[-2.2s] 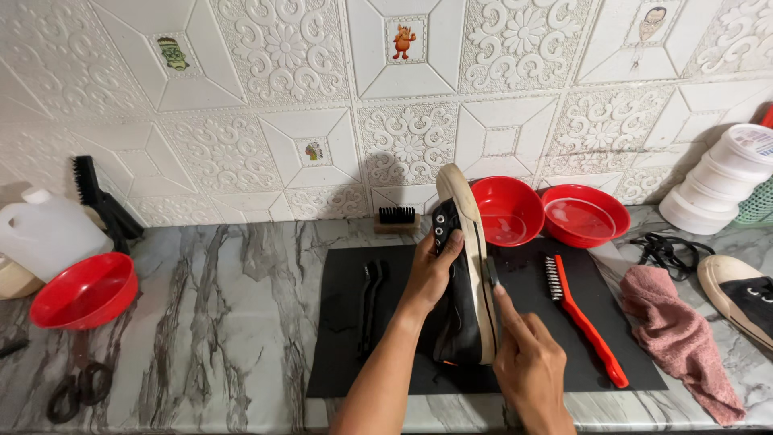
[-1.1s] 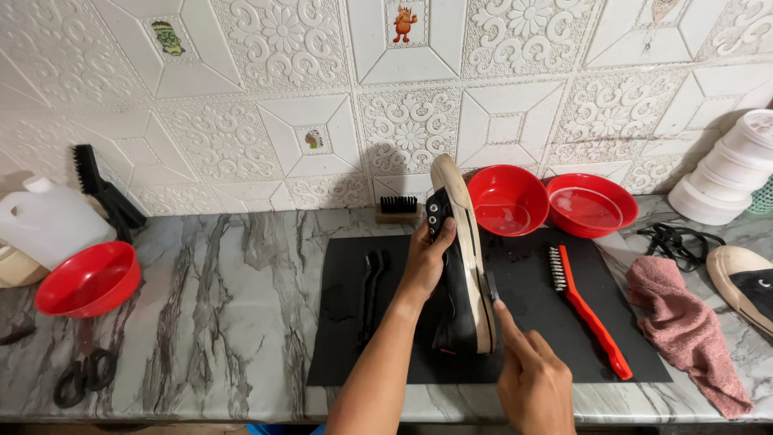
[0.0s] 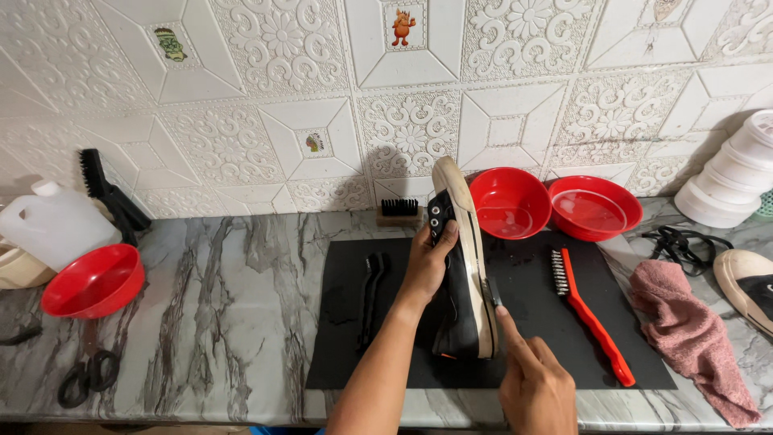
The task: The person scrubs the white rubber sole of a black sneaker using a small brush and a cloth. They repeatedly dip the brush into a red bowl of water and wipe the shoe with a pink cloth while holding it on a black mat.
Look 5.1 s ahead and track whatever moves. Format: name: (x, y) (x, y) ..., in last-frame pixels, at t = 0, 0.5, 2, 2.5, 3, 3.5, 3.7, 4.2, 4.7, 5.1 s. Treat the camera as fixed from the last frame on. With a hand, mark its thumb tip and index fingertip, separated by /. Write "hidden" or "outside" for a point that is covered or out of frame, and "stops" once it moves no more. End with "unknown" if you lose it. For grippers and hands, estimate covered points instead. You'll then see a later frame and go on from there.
small black brush: (500, 312) (497, 243) (547, 237) (536, 227) (505, 276) (500, 287) (502, 289) (493, 268) (493, 284) (498, 301)
left hand: (455, 224)/(460, 218) (461, 228)/(467, 228) (464, 214)/(459, 199) (465, 212)/(464, 203) (454, 217)/(446, 192) (452, 217)/(449, 192) (460, 217)/(452, 191) (457, 219)/(452, 196) (451, 217)/(447, 197) (451, 217)/(450, 200)
right hand: (519, 347)/(504, 310) (514, 278)/(500, 239) (557, 251)/(555, 240) (543, 237)/(535, 230) (514, 313)/(509, 273) (511, 329)/(502, 286) (514, 328)/(506, 287) (510, 310)/(498, 265) (513, 332)/(499, 282) (516, 347)/(502, 299)

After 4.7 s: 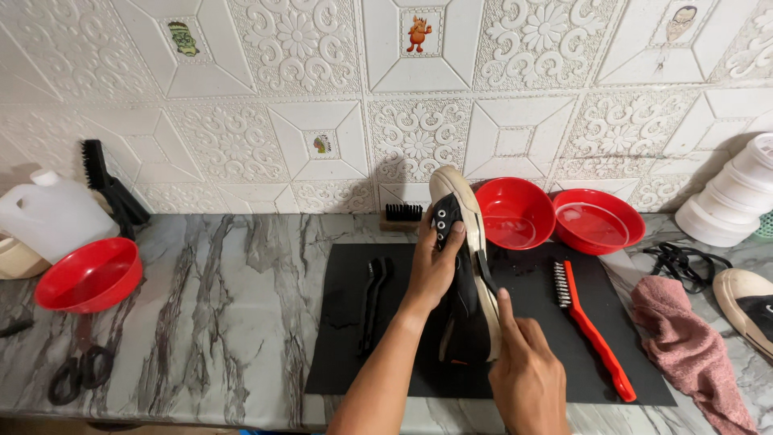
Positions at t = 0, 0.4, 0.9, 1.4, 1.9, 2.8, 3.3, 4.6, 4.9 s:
small black brush: (498, 294) (502, 310) (506, 310) (502, 288) (507, 288) (509, 319) (503, 337) (513, 305) (549, 309)
left hand: (459, 225)/(455, 205) (459, 225)/(457, 207) (464, 226)/(462, 208) (469, 229)/(469, 215) (464, 228)/(462, 209) (466, 228)/(465, 210) (464, 227)/(465, 212) (469, 231)/(467, 207) (468, 229)/(462, 205)
right hand: (516, 343)/(504, 293) (519, 358)/(507, 310) (522, 355)/(511, 310) (518, 334)/(508, 286) (518, 336)/(510, 286) (527, 361)/(516, 319) (523, 372)/(512, 337) (527, 353)/(519, 306) (558, 332)/(556, 304)

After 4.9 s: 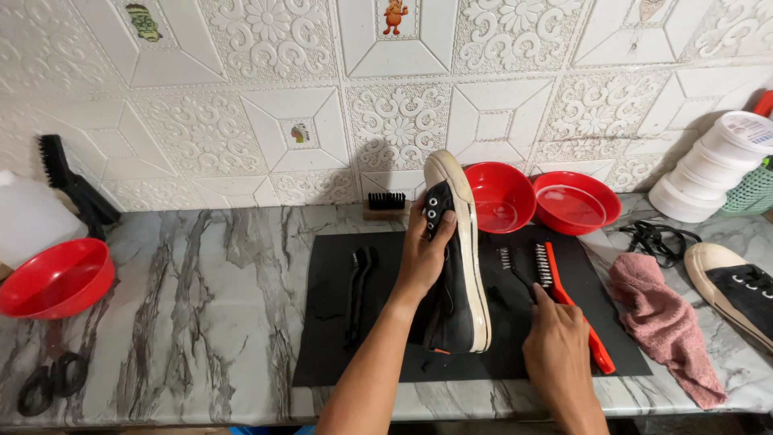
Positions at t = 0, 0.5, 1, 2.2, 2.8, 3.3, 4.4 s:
small black brush: (530, 290) (530, 299) (530, 299) (530, 299) (530, 299) (533, 299) (606, 226)
pink cloth: (662, 321) (662, 321) (656, 265) (607, 315) (635, 309) (667, 302) (667, 302)
left hand: (449, 215)/(443, 192) (448, 216)/(443, 195) (451, 217)/(442, 191) (451, 217)/(446, 187) (449, 217)/(449, 191) (453, 216)/(453, 193) (458, 220)/(455, 214)
right hand: (540, 313)/(537, 285) (555, 304)/(563, 280) (673, 255)/(683, 288) (647, 297)/(638, 283) (665, 290)/(633, 260) (531, 304)/(548, 298) (607, 236)/(600, 236)

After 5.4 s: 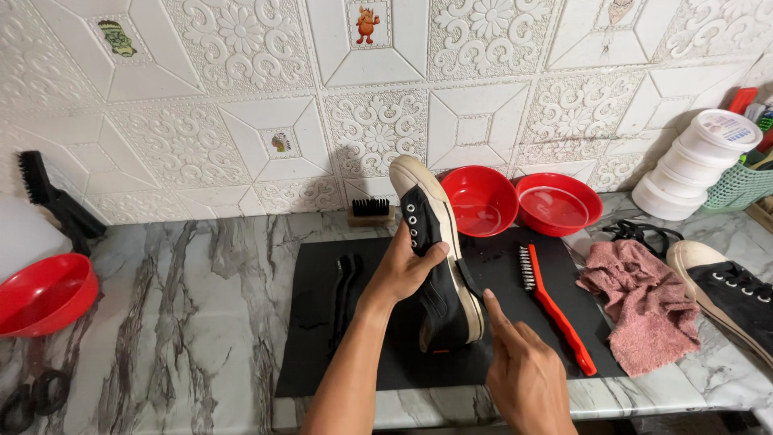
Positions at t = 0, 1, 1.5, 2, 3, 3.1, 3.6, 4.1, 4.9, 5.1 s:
small black brush: (482, 298) (479, 310) (479, 299) (482, 304) (490, 329) (481, 312) (494, 331) (496, 343) (476, 299) (489, 318)
left hand: (446, 243)/(428, 197) (441, 237)/(429, 197) (445, 240)/(430, 197) (441, 241)/(434, 202) (437, 238)/(420, 196) (438, 239)/(423, 199) (433, 236)/(419, 199) (432, 235)/(417, 195) (435, 241)/(424, 205) (436, 242)/(426, 205)
right hand: (502, 337)/(489, 292) (508, 357)/(489, 306) (507, 337)/(490, 292) (508, 345)/(494, 301) (525, 380)/(502, 321) (507, 352)/(492, 305) (527, 371)/(507, 325) (527, 380)/(512, 334) (508, 338)/(493, 295) (520, 354)/(506, 309)

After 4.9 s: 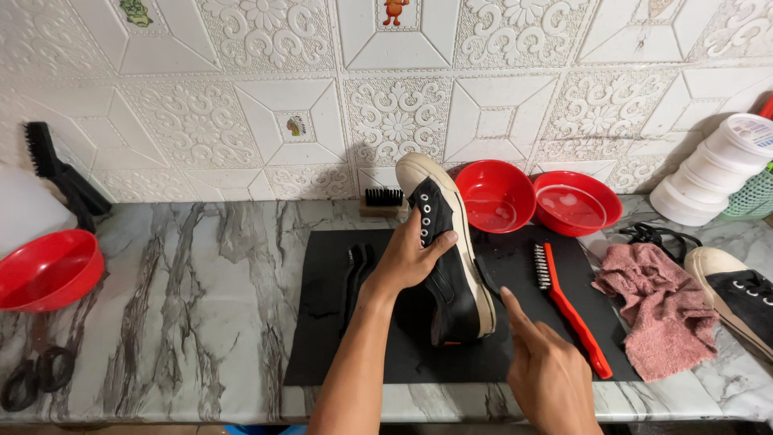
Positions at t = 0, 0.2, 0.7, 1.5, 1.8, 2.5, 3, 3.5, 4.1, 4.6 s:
small black brush: (501, 296) (515, 317) (502, 284) (504, 290) (500, 292) (497, 274) (508, 309) (517, 343) (516, 334) (510, 321)
right hand: (524, 337)/(510, 293) (536, 354)/(523, 307) (517, 316)/(507, 277) (515, 324)/(507, 284) (511, 328)/(503, 287) (506, 311)/(500, 267) (525, 351)/(514, 305) (545, 374)/(522, 340) (531, 369)/(525, 329) (530, 365)/(518, 317)

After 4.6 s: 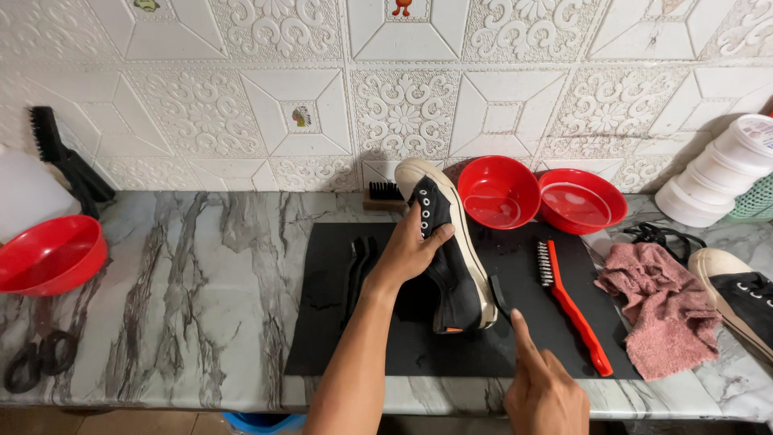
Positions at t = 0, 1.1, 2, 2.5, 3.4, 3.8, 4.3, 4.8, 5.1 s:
small black brush: (511, 318) (517, 322) (520, 327) (521, 323) (544, 290) (541, 259) (505, 292) (508, 288) (515, 269)
left hand: (452, 225)/(441, 192) (456, 222)/(435, 188) (454, 224)/(437, 189) (452, 224)/(437, 191) (452, 224)/(436, 196) (450, 222)/(445, 195) (460, 220)/(449, 184) (467, 221)/(462, 197) (469, 223)/(463, 193)
right hand: (530, 362)/(520, 313) (543, 374)/(529, 317) (536, 364)/(529, 320) (536, 362)/(529, 318) (556, 322)/(551, 283) (530, 264)/(531, 254) (498, 301)/(504, 291) (502, 303)/(505, 289) (512, 277)/(517, 265)

